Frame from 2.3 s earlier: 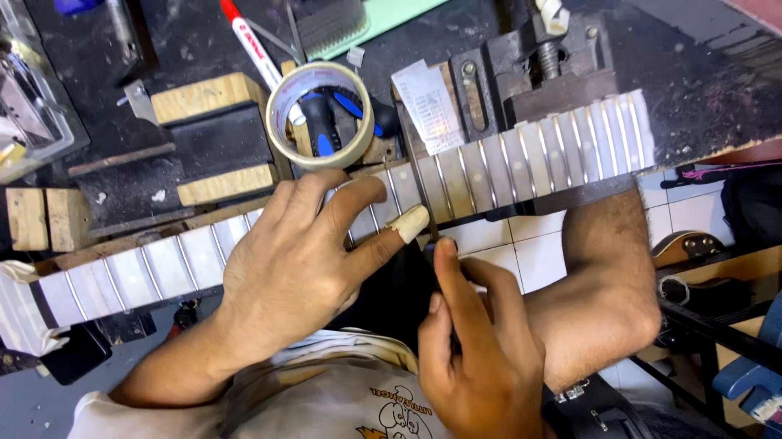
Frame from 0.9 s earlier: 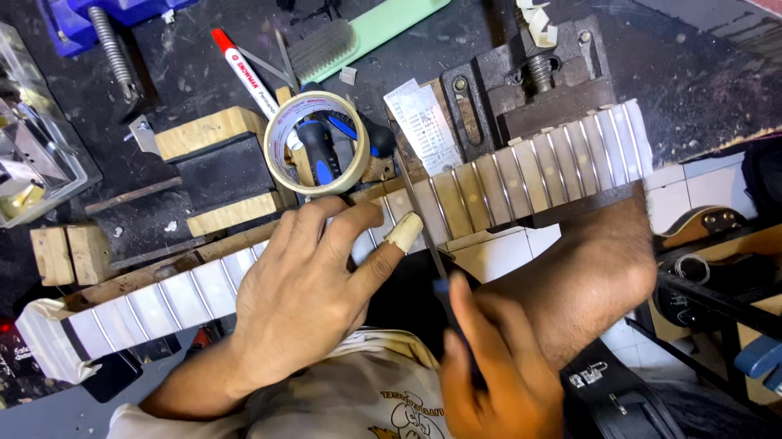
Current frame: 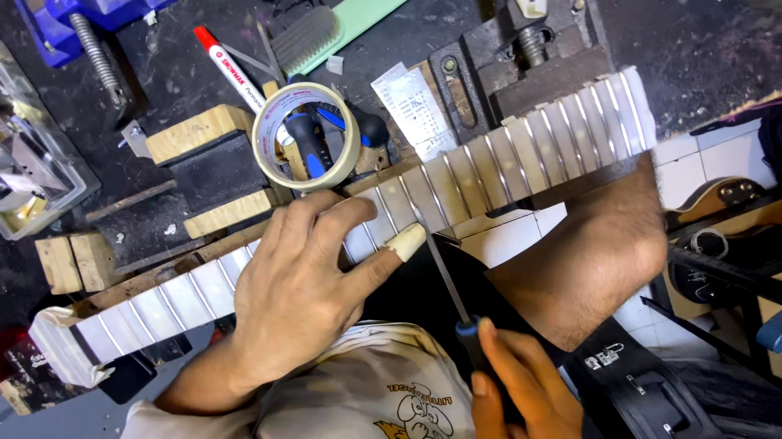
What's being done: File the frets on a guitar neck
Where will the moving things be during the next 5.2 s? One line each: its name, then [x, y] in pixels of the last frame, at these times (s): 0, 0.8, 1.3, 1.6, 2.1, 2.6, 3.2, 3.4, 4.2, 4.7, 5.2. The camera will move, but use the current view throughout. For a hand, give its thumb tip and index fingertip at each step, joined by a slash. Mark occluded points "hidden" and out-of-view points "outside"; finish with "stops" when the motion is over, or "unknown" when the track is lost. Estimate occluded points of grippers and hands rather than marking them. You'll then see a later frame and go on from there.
fret file with blue and black handle: [462, 313] [470, 321] [459, 309] [458, 311] [461, 319] [433, 264] [451, 306] [444, 270] [448, 286] [457, 303] [438, 263]
left hand: [388, 255]/[377, 222] [393, 258]/[364, 211] [389, 248]/[383, 248] [395, 250]/[370, 235] [405, 257]/[370, 223] [394, 256]/[390, 231] [386, 251]/[399, 233] [373, 246]/[395, 225] [377, 245]/[389, 228] [373, 244]/[393, 218] [378, 245]/[388, 218]
right hand: [480, 362]/[481, 316] [485, 368]/[489, 329] [478, 366]/[483, 328] [472, 359]/[469, 337] [478, 360]/[472, 336] [454, 325]/[446, 288] [466, 359]/[456, 321] [465, 350]/[445, 297] [472, 351]/[449, 300] [480, 369]/[457, 317] [454, 338]/[446, 285]

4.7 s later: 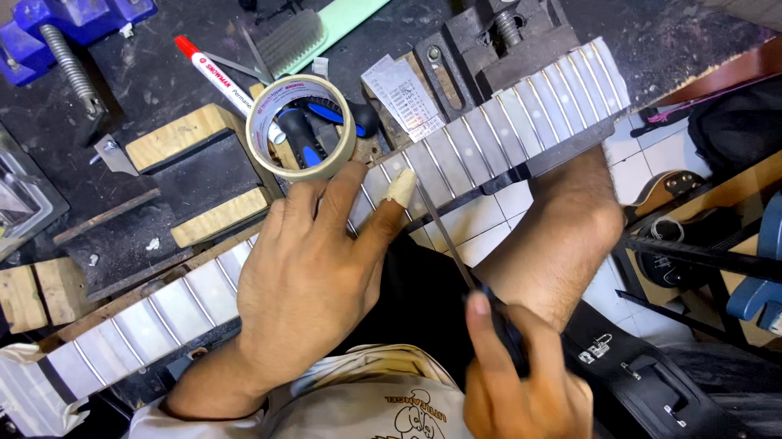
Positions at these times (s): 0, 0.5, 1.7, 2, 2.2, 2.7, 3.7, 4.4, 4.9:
fret file with blue and black handle: [468, 279] [445, 240] [447, 265] [469, 295] [457, 258] [463, 285] [466, 276] [436, 214] [434, 216]
left hand: [379, 226]/[398, 196] [384, 227]/[392, 197] [377, 233]/[398, 225] [379, 237]/[416, 217] [389, 236]/[415, 213] [396, 233]/[413, 216] [402, 228]/[387, 191] [391, 224]/[396, 197] [376, 231]/[401, 203]
right hand: [499, 343]/[471, 291] [469, 315]/[456, 259] [476, 330]/[457, 283] [502, 347]/[479, 317] [489, 321]/[468, 282] [474, 333]/[470, 310] [487, 327]/[480, 282] [457, 289]/[454, 233] [458, 287]/[455, 232]

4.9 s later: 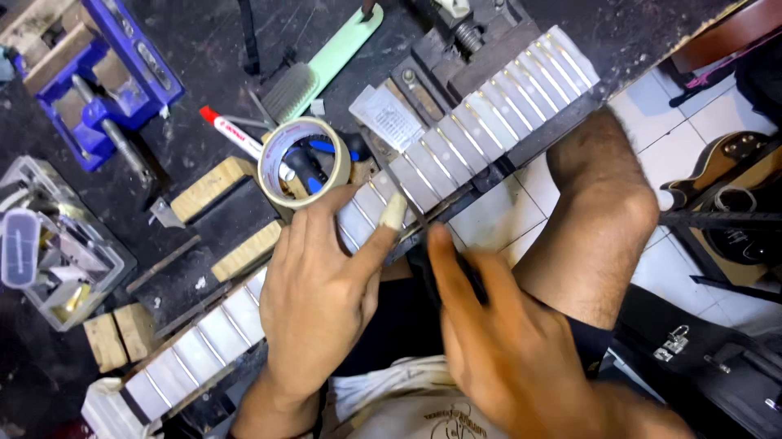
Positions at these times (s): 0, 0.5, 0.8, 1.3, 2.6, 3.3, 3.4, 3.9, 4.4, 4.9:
fret file with blue and black handle: [423, 222] [446, 252] [427, 223] [457, 263] [469, 292] [467, 278] [474, 285] [471, 279] [472, 258] [468, 271]
left hand: [375, 244]/[392, 215] [371, 243]/[392, 209] [380, 240]/[393, 210] [371, 247]/[397, 215] [379, 234]/[402, 221] [390, 239]/[395, 225] [386, 236]/[402, 216] [378, 235]/[407, 214] [373, 231]/[406, 215] [395, 236]/[401, 216]
right hand: [458, 286]/[443, 234] [474, 304]/[462, 256] [455, 287]/[450, 229] [494, 314]/[480, 269] [496, 336]/[485, 301] [496, 323]/[491, 285] [505, 331]/[501, 293] [505, 326]/[498, 287] [514, 301]/[499, 254] [506, 311]/[488, 278]

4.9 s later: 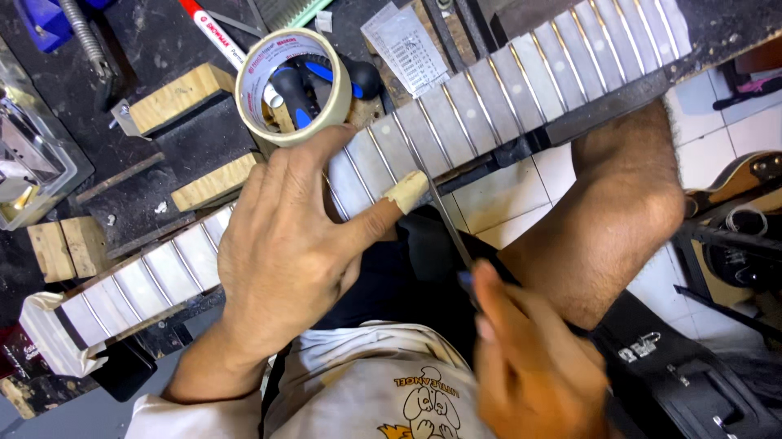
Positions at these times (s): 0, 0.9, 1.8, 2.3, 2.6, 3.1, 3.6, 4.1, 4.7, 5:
fret file with blue and black handle: [464, 259] [434, 196] [434, 203] [470, 253] [429, 192] [472, 247] [456, 248] [477, 280] [462, 232] [476, 270]
left hand: [388, 202]/[399, 180] [362, 193]/[403, 160] [366, 188]/[396, 161] [362, 193]/[397, 154] [367, 198]/[388, 154] [368, 193]/[389, 164] [373, 204]/[393, 190] [353, 201]/[408, 175] [361, 193]/[403, 178] [373, 198]/[396, 199]
right hand: [498, 311]/[485, 273] [461, 274]/[471, 210] [455, 269]/[462, 215] [487, 308]/[490, 250] [453, 265]/[459, 194] [489, 304]/[493, 244] [482, 309]/[486, 251] [488, 328]/[497, 277] [487, 302]/[493, 239] [494, 331]/[504, 271]

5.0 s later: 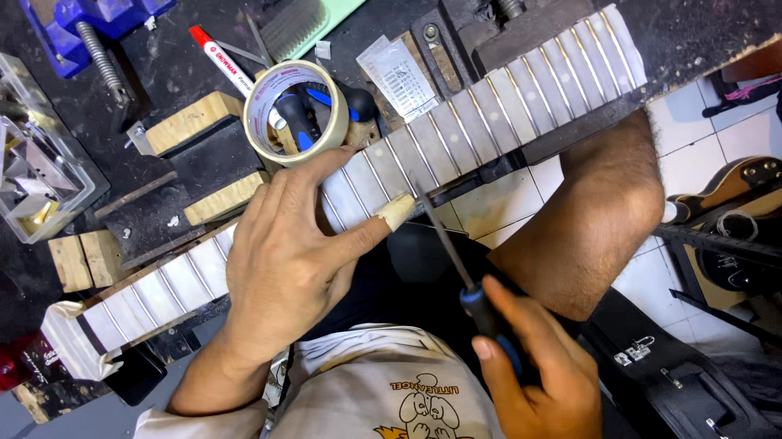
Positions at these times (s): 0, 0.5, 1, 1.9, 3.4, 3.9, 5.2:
fret file with blue and black handle: [466, 279] [456, 255] [444, 241] [459, 265] [444, 267] [461, 284] [473, 251]
left hand: [372, 217]/[392, 217] [365, 210]/[400, 207] [365, 209]/[401, 197] [370, 208]/[398, 196] [378, 215]/[399, 201] [369, 217]/[407, 200] [376, 214]/[393, 208]
right hand: [482, 335]/[490, 280] [484, 318]/[484, 261] [471, 303]/[472, 253] [494, 323]/[485, 267] [467, 323]/[469, 286] [479, 328]/[481, 293] [493, 313]/[499, 260]

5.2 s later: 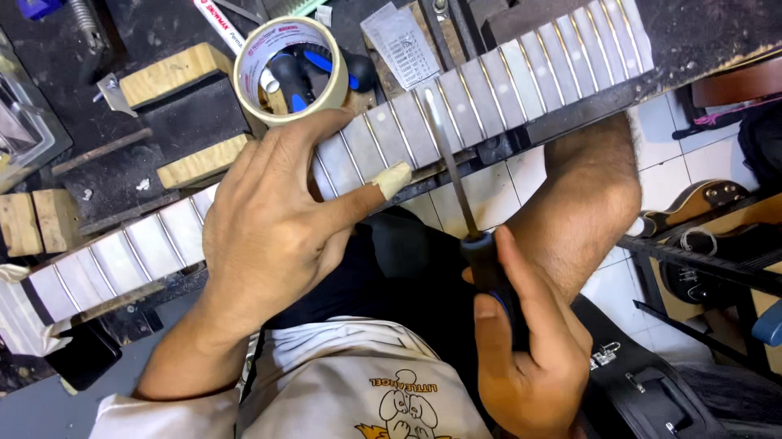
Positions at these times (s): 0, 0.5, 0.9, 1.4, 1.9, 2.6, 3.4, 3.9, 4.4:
fret file with blue and black handle: [472, 228] [447, 243] [445, 228] [423, 169] [423, 177] [428, 187] [440, 179] [434, 187] [451, 239]
left hand: [374, 181]/[392, 175] [371, 183]/[403, 167] [363, 175]/[395, 155] [358, 171]/[390, 138] [381, 180]/[382, 128] [384, 174]/[375, 148] [376, 160]/[365, 154] [387, 183]/[349, 119] [386, 193]/[349, 127]
right hand: [488, 293]/[498, 238] [467, 299]/[470, 256] [469, 291]/[470, 234] [442, 245]/[447, 182] [453, 249]/[452, 185] [469, 263]/[462, 196] [472, 247]/[470, 181] [461, 257]/[461, 194] [476, 302]/[473, 234]

